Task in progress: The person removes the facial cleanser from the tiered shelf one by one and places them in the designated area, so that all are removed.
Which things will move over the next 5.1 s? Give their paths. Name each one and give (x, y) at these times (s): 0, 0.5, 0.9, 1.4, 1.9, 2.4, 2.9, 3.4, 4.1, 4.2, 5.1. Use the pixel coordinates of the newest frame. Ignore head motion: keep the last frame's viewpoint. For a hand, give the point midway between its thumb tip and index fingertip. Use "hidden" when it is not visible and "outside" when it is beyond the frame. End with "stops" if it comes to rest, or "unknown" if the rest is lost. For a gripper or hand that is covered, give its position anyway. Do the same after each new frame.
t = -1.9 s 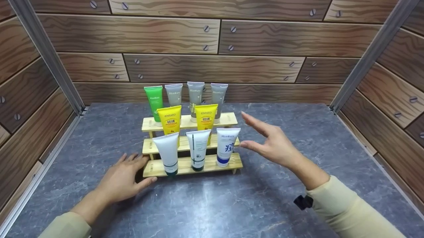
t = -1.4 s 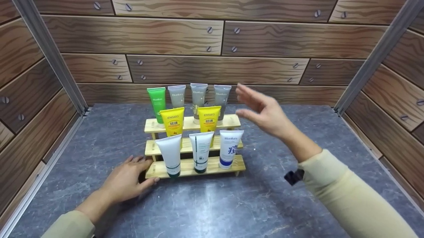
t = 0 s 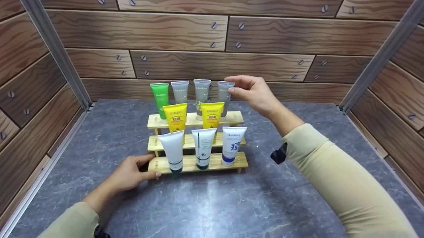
grey cleanser tube with white cap: (225, 99) (230, 97) (253, 96) (264, 106) (263, 118) (259, 128) (254, 131) (251, 133) (250, 136) stops
right hand: (233, 90) (239, 84) (261, 80) (271, 90) (271, 102) (267, 112) (261, 116) (258, 119) (257, 123) (257, 123) (254, 126)

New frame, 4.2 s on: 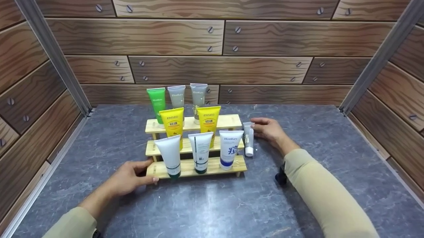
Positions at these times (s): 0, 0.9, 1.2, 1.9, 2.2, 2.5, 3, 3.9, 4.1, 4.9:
right hand: (256, 126) (253, 129) (253, 129) (261, 125) (264, 118) (265, 112) (253, 104) (227, 91) (222, 90) (207, 91)

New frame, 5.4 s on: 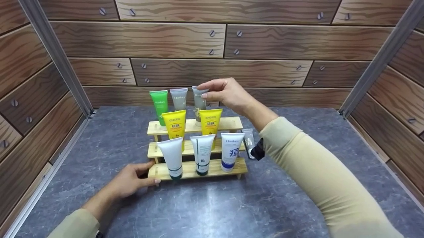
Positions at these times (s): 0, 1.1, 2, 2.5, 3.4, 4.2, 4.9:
grey cleanser tube with white cap: (200, 104) (200, 104) (230, 98) (256, 100) (270, 118) (268, 130) (267, 136)
right hand: (207, 97) (207, 99) (237, 87) (262, 89) (275, 108) (274, 118) (271, 125)

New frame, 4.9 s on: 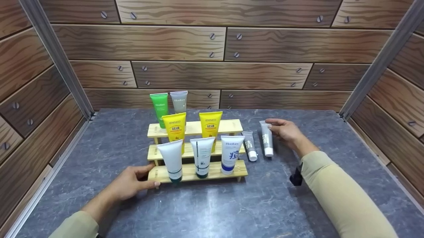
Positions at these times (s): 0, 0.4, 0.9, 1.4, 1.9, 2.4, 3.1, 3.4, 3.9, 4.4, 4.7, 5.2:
grey cleanser tube with white cap: (267, 138) (264, 141) (262, 143) (262, 144) stops
right hand: (271, 127) (268, 130) (267, 132) (265, 135) (264, 136) (264, 136) (263, 136) (263, 135) (268, 134) (276, 119) (267, 104) (235, 84)

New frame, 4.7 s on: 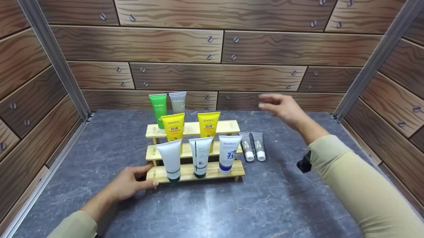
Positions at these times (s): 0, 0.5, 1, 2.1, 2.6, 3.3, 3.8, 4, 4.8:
grey cleanser tube with white cap: (178, 105) (178, 105) (178, 105) (178, 106) (178, 107) (188, 106) (220, 86) (235, 86) (265, 101)
right hand: (264, 105) (232, 85) (207, 84) (184, 105) (185, 109) (197, 99) (230, 80) (243, 78) (273, 91)

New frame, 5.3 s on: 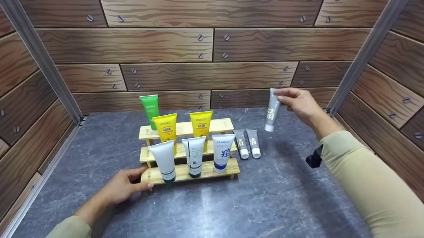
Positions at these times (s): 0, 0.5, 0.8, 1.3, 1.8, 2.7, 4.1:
grey cleanser tube with white cap: (272, 110) (275, 120) (274, 126) (273, 134) (271, 139) (268, 140) (267, 143)
right hand: (279, 99) (281, 109) (279, 115) (278, 123) (276, 127) (270, 129) (268, 134)

